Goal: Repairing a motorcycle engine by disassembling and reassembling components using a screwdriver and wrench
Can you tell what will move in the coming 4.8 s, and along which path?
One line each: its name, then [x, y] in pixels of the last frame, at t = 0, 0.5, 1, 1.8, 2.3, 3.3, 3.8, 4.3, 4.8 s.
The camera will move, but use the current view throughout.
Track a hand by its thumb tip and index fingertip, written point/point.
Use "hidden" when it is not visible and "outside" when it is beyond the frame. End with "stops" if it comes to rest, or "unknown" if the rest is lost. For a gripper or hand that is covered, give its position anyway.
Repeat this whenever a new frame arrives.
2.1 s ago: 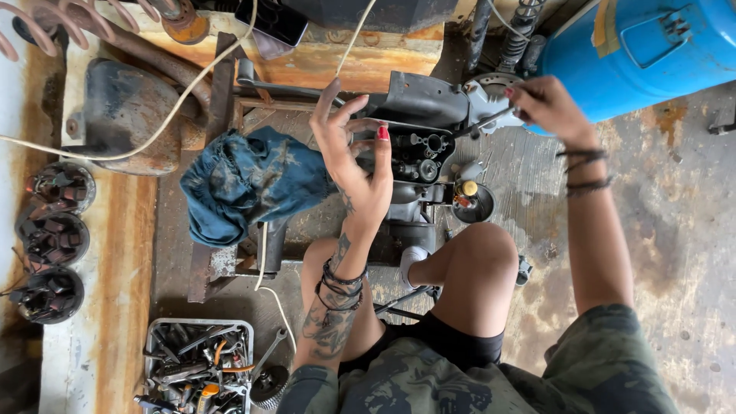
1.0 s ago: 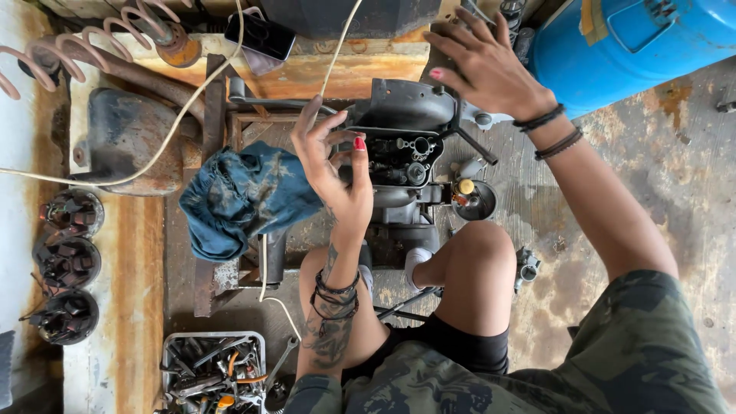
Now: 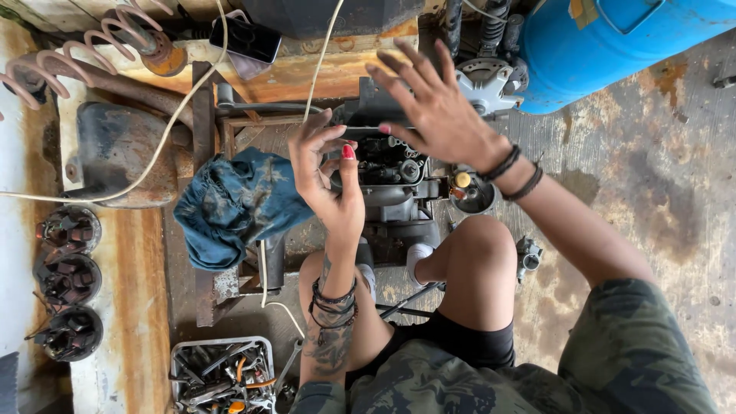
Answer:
left hand: [345, 147]/[344, 132] [340, 147]/[345, 137] [337, 143]/[343, 134] [335, 146]/[343, 139] [338, 146]/[346, 139] [349, 149]/[356, 146] [340, 151]/[347, 145] [336, 152]/[343, 146] [351, 150]/[357, 145]
right hand: [376, 129]/[371, 67] [453, 70]/[442, 47] [404, 165]/[394, 136] [485, 121]/[468, 106] [409, 126]/[388, 109] [461, 161]/[451, 133] [401, 94]/[421, 94] [446, 57]/[450, 80] [457, 156]/[446, 128]

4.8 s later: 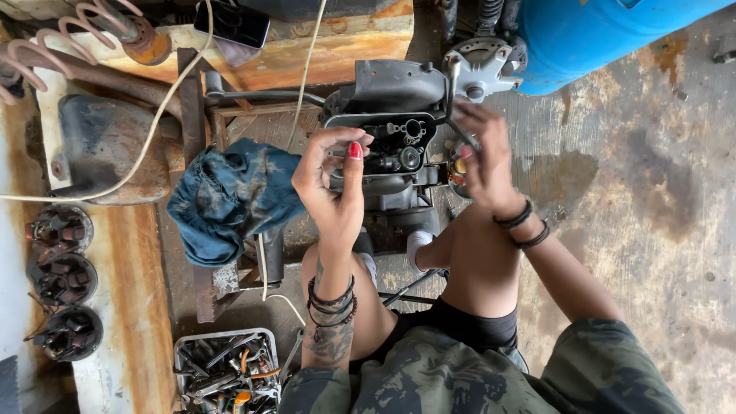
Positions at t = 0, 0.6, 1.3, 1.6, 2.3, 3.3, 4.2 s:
Y-shaped metal socket wrench: [447, 120] [448, 111] [451, 106] [447, 103] [445, 114] stops
left hand: [353, 140]/[360, 134] [338, 146]/[344, 140] [334, 147]/[340, 140] [458, 170]/[472, 143] [441, 103]/[447, 98] [378, 126]/[382, 117] [372, 117]/[381, 106]
right hand: [463, 143]/[450, 113] [413, 49]/[412, 37] [417, 44]/[396, 49] [413, 35]/[397, 38] [483, 83]/[466, 64] [399, 60]/[409, 64] [452, 128]/[435, 99]

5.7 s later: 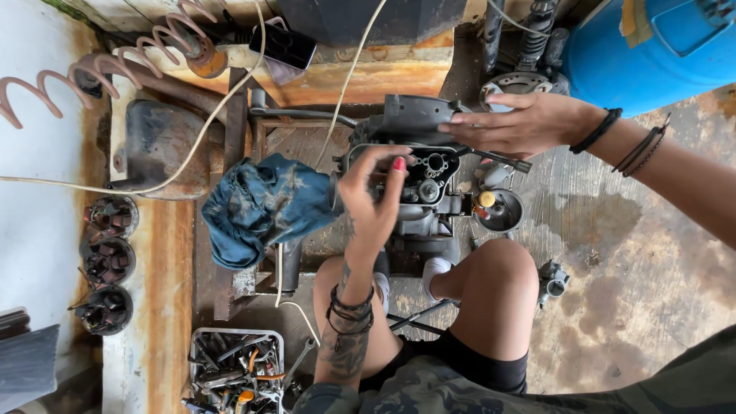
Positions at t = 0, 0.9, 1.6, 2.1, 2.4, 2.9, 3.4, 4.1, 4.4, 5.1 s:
Y-shaped metal socket wrench: [469, 148] [468, 148] [466, 142] [470, 146] [467, 146] [467, 143] [471, 144] [467, 141] [477, 136] [466, 144]
left hand: [398, 156]/[409, 150] [406, 150]/[414, 142] [388, 157]/[397, 148] [411, 147]/[418, 136] [468, 56]/[488, 64] [506, 24]/[510, 45] [386, 99]/[409, 100] [306, 132]/[335, 126] [311, 130]/[340, 125] [329, 129]/[352, 129]
right hand: [500, 150]/[455, 141] [441, 155]/[468, 151] [454, 135]/[480, 158] [523, 115]/[513, 125] [536, 101]/[520, 115] [541, 135]/[514, 149] [485, 121]/[471, 113] [467, 151]/[463, 135] [483, 142]/[473, 126] [466, 148]/[476, 148]

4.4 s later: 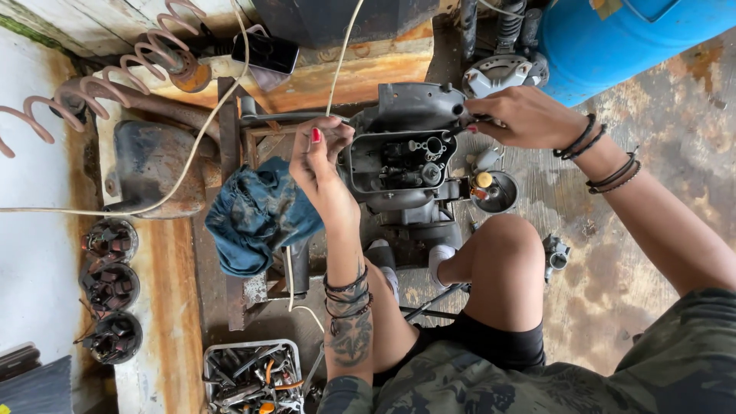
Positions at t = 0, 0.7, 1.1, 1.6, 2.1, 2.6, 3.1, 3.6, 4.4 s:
Y-shaped metal socket wrench: [470, 120] [461, 129] [462, 127] [466, 127] [471, 127] [479, 127] [475, 134] [495, 127] [479, 129]
left hand: [313, 128]/[340, 121] [331, 125]/[353, 124] [361, 125]/[379, 118] [478, 61]/[469, 52] [488, 67]/[495, 56] [497, 35]/[508, 27] [464, 38]/[487, 61] [484, 38]/[514, 68] [441, 43]/[465, 67]
right hand: [476, 125]/[465, 111] [460, 133]/[470, 132] [460, 130]/[461, 125] [500, 76]/[479, 69] [540, 79]/[532, 102] [539, 109]/[531, 129] [538, 106]/[524, 124] [576, 90]/[556, 112] [537, 99]/[526, 117]

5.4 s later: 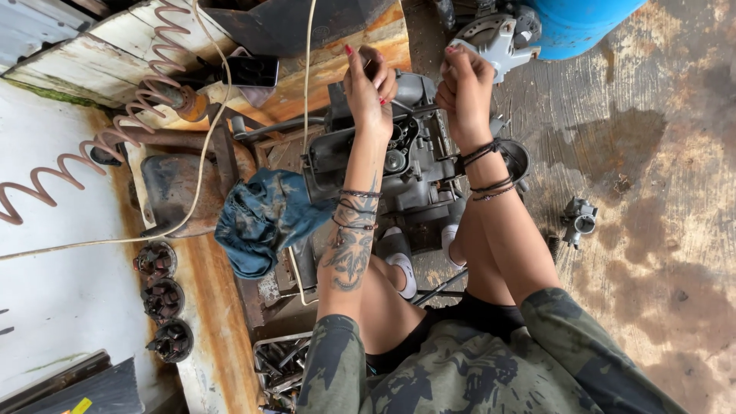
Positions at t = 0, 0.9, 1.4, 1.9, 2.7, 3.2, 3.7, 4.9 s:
Y-shaped metal socket wrench: [412, 112] [413, 111] [415, 106] [406, 104] [414, 100] [405, 93] [411, 106] [413, 100]
left hand: [352, 48]/[384, 60] [362, 25]/[396, 26] [332, 127]/[337, 119] [472, 149]/[467, 108] [479, 103]/[478, 108] [457, 108]/[461, 92] [339, 48]/[367, 37] outside/[389, 14]
right hand: [448, 50]/[451, 74] [463, 68]/[461, 91] [440, 63]/[414, 52] [404, 65]/[383, 78] [366, 93]/[395, 84] [426, 31]/[420, 7] [475, 54]/[452, 58] [475, 67]/[464, 83]

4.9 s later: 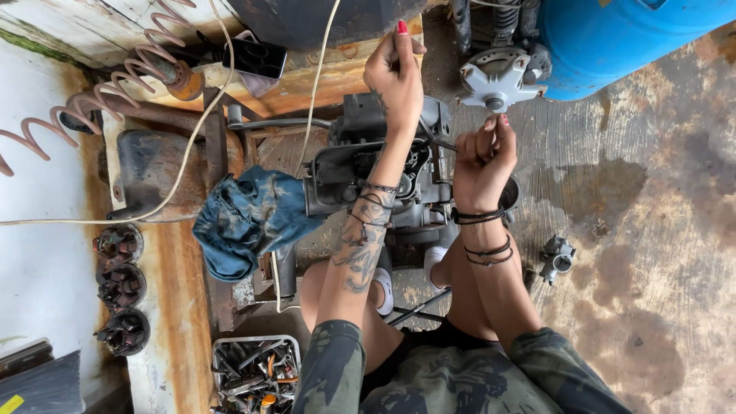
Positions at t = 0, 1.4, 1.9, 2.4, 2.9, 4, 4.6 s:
left hand: [403, 31]/[423, 49] [384, 55]/[419, 78] [388, 40]/[422, 62] [391, 38]/[422, 58] [382, 60]/[414, 76] [408, 48]/[435, 61] [415, 53]/[443, 62]
right hand: [501, 120]/[488, 133] [508, 103]/[488, 117] [515, 105]/[494, 116] [496, 96]/[479, 110] [464, 78]/[463, 93] [509, 136]/[475, 145] [483, 117]/[477, 149]

